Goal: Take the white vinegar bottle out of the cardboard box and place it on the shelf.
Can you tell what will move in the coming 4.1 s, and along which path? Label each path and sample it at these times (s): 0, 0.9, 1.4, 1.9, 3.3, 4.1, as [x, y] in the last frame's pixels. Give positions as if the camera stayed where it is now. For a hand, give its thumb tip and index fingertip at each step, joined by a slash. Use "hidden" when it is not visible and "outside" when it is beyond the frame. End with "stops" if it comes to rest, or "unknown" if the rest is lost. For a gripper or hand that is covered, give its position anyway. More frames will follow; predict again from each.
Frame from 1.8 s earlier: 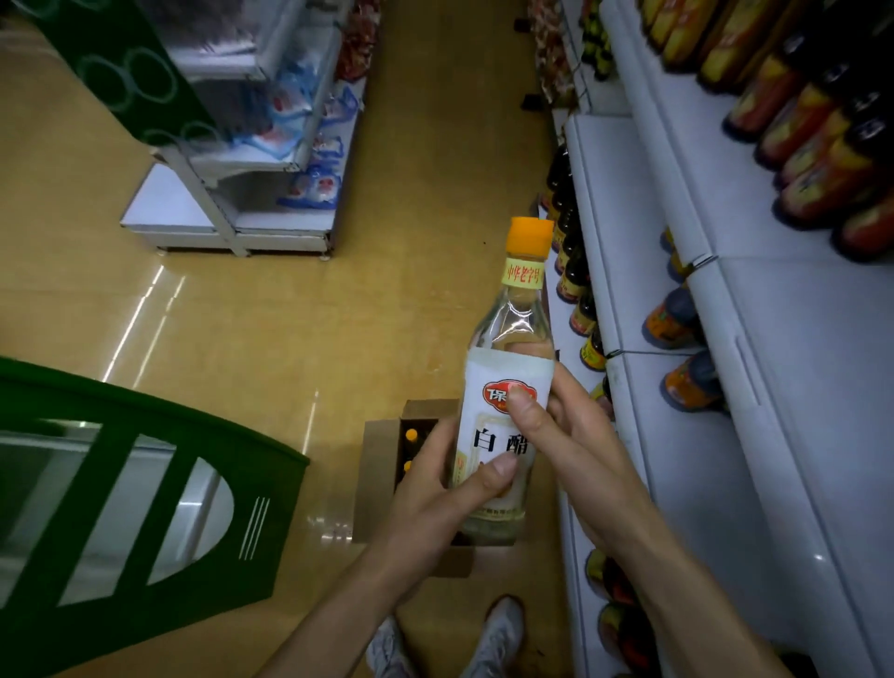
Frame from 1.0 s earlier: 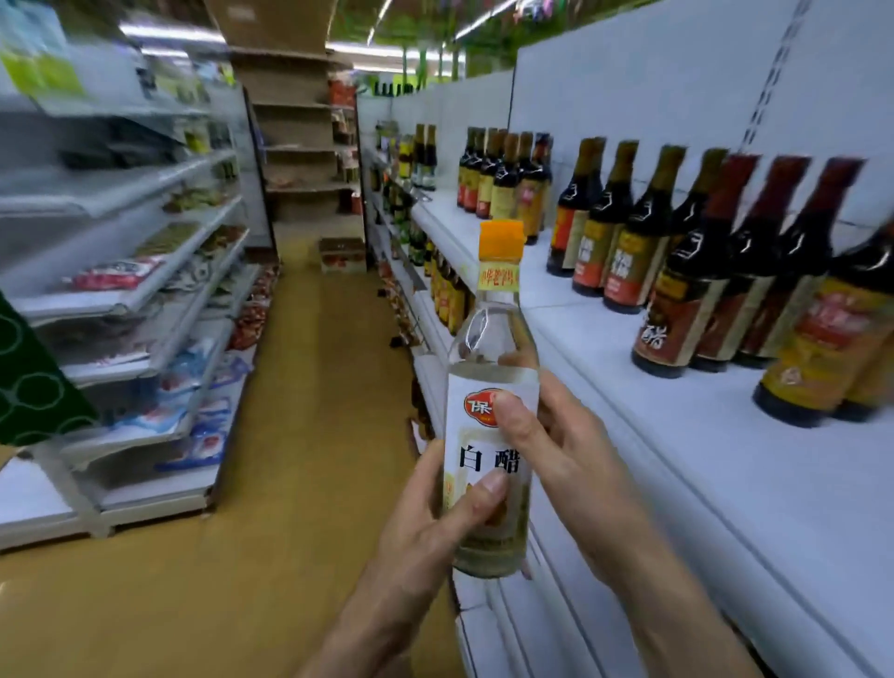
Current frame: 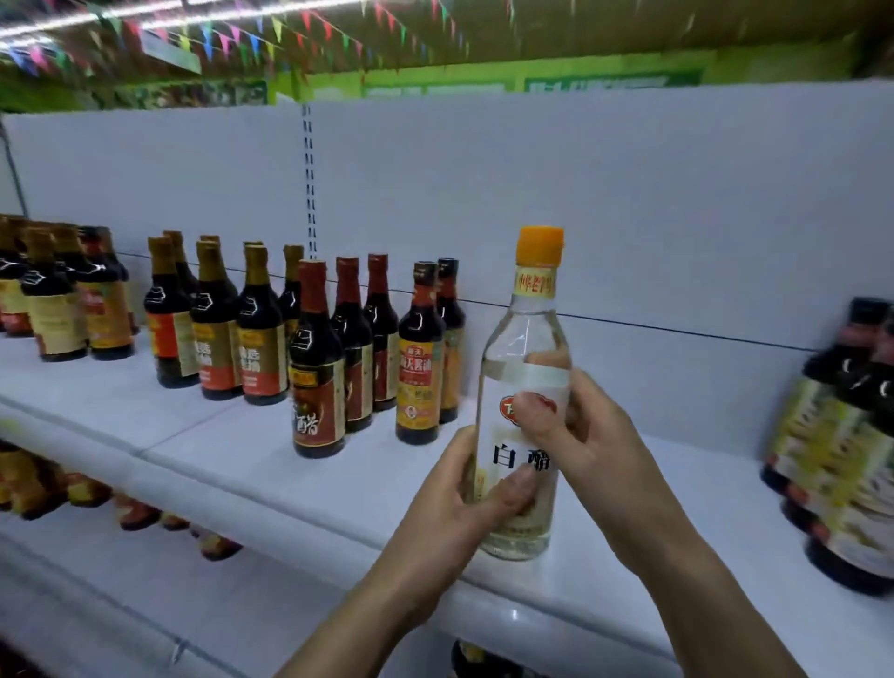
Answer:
white vinegar bottle with orange cap: [524, 400] [699, 434] [686, 417] [645, 389] [619, 365] [612, 359]
left hand: [531, 468]/[522, 425] [708, 490]/[687, 460] [693, 464]/[675, 433] [643, 463]/[634, 417] [607, 435]/[607, 385] [603, 422]/[616, 384]
right hand: [523, 402]/[511, 377] [696, 423]/[689, 400] [660, 436]/[684, 388] [615, 441]/[632, 413] [594, 412]/[616, 405] [596, 409]/[605, 398]

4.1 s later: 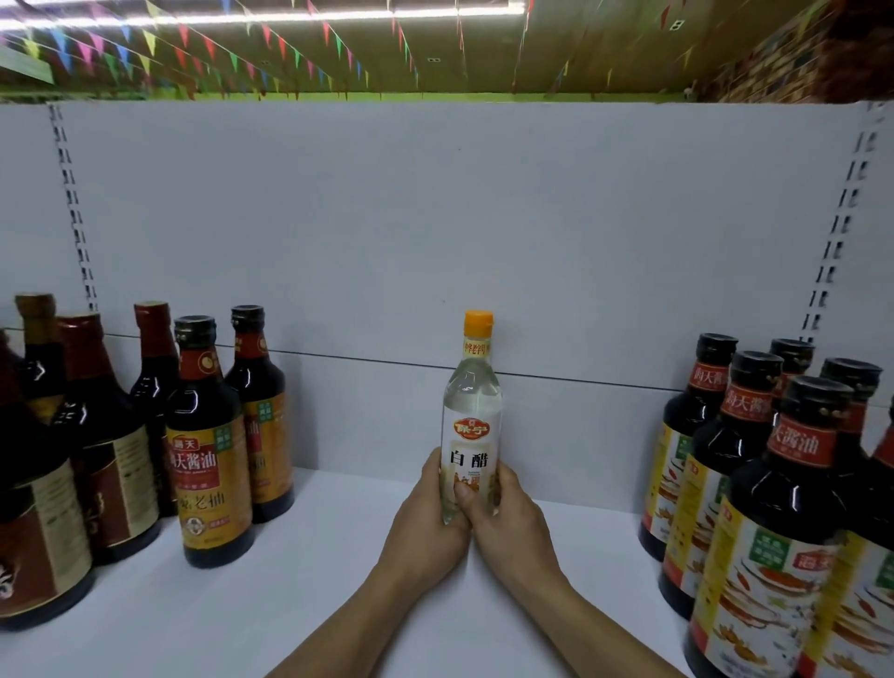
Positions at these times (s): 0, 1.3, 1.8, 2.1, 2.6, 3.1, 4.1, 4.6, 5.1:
white vinegar bottle with orange cap: [471, 422] [443, 471] hidden hidden hidden hidden hidden hidden hidden
left hand: [467, 502]/[475, 454] [231, 611]/[172, 517] unknown
right hand: [460, 483]/[476, 464] [254, 608]/[270, 544] unknown

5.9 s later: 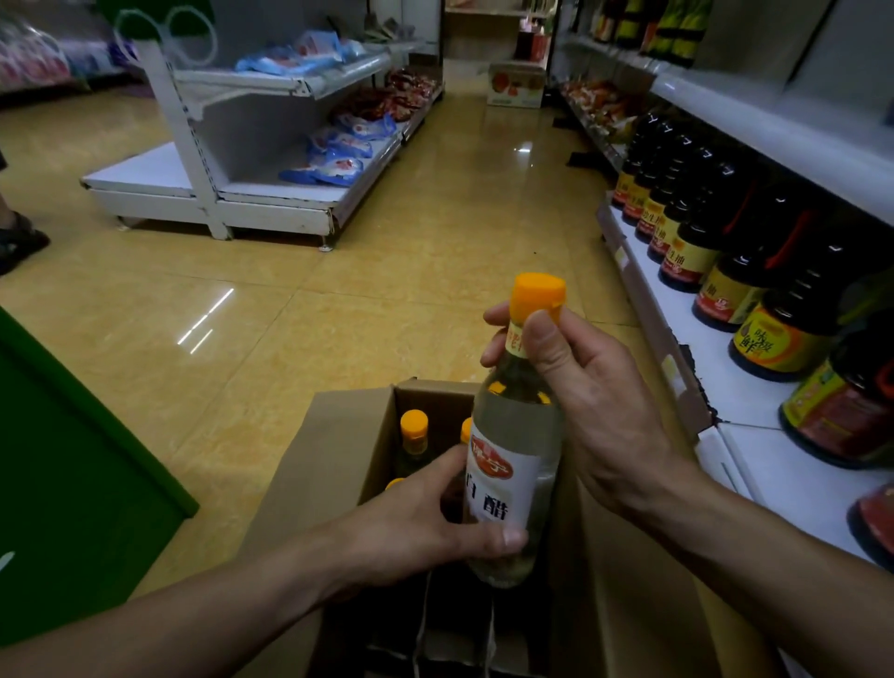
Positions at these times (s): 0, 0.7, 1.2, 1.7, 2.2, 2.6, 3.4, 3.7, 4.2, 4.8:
white vinegar bottle with orange cap: [514, 436] [506, 377] [519, 329] [503, 307] [546, 229] [552, 92] hidden hidden hidden hidden
left hand: [527, 529]/[513, 450] [539, 460]/[502, 410] [535, 427]/[517, 389] [532, 409]/[505, 373] [564, 420]/[536, 376] [586, 448]/[530, 406] unknown
right hand: [539, 317]/[491, 319] [477, 365]/[508, 303] [506, 347]/[497, 324] [494, 344]/[487, 329] [521, 325]/[521, 322] [521, 350]/[524, 327] unknown

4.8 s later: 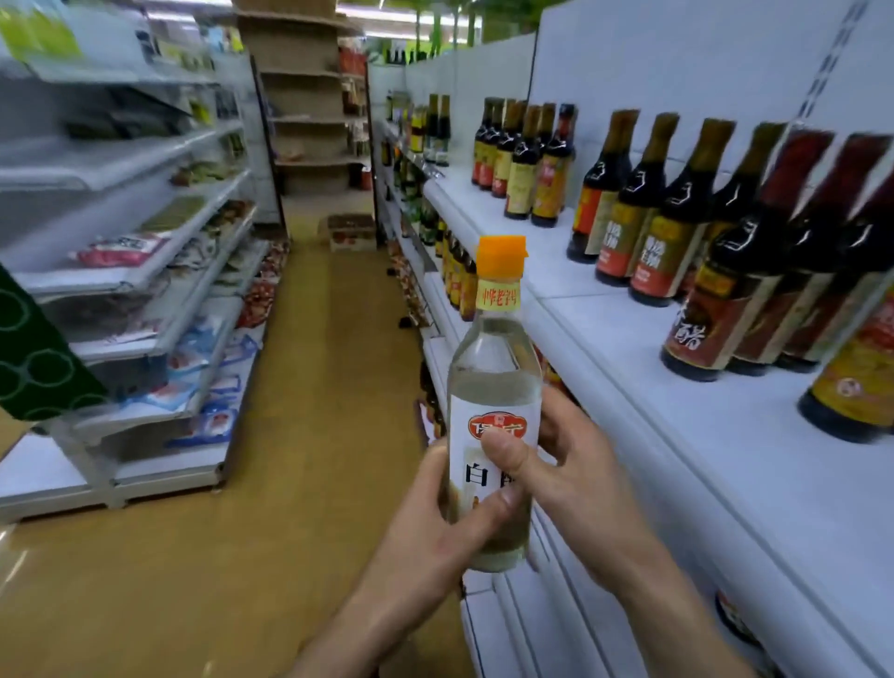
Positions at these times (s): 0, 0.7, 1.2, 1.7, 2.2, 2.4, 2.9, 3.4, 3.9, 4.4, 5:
white vinegar bottle with orange cap: [494, 411] [759, 353] outside hidden hidden hidden hidden hidden outside outside outside
left hand: [515, 492]/[499, 449] [742, 460]/[728, 396] outside unknown
right hand: [488, 441]/[485, 397] [738, 373]/[758, 322] outside unknown

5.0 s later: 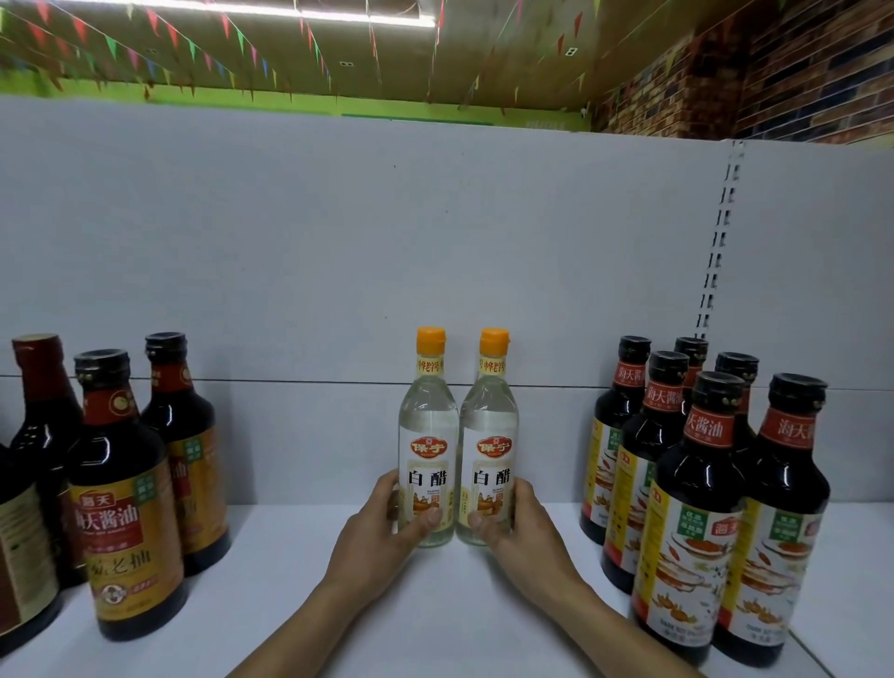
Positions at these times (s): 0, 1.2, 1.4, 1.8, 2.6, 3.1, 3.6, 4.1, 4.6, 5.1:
left hand: [437, 512]/[417, 475] [452, 489]/[390, 438] [466, 502]/[407, 445] [394, 568]/[318, 483] unknown
right hand: [470, 514]/[489, 481] [486, 513]/[513, 455] [476, 500]/[498, 442] [394, 550]/[406, 474] unknown

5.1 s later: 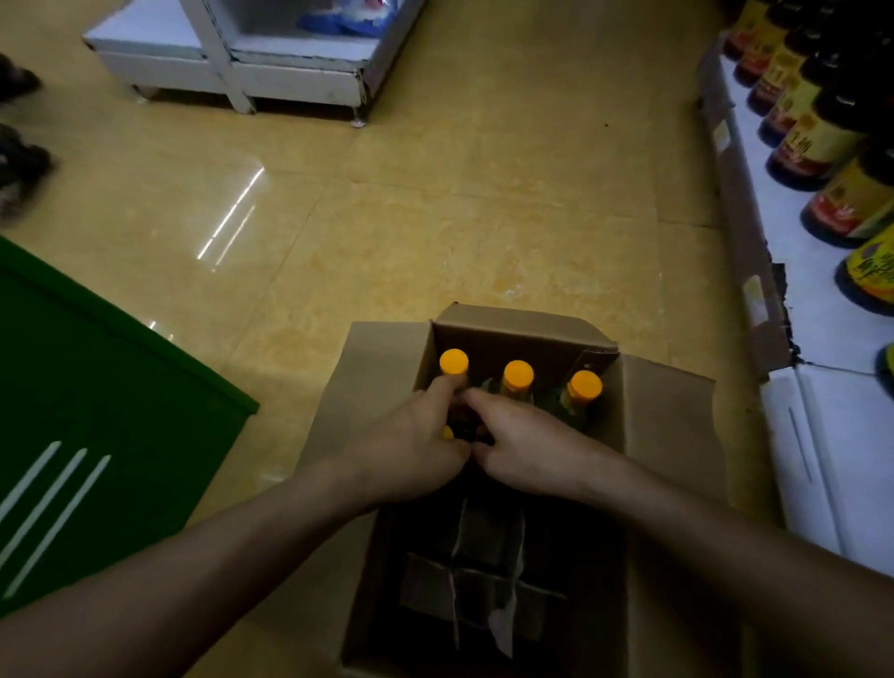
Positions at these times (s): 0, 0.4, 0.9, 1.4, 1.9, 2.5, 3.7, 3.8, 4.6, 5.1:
white vinegar bottle with orange cap: [448, 436] [457, 439] [468, 443] [490, 382] [493, 281] [570, 202] [568, 158] [571, 149] outside hidden
left hand: [465, 435]/[473, 368] [451, 436]/[460, 356] [457, 479]/[477, 369] [514, 460]/[506, 356] [541, 377]/[514, 296] [566, 406]/[549, 298] [577, 314]/[547, 238] [577, 309]/[551, 236] [635, 322]/[572, 239] unknown
right hand: [463, 441]/[443, 391] [431, 471]/[427, 425] [448, 405]/[449, 390] [460, 274]/[457, 280] [424, 281]/[509, 124] [587, 213]/[568, 126] [576, 204]/[530, 162] [579, 196]/[532, 157] outside/[568, 40] unknown

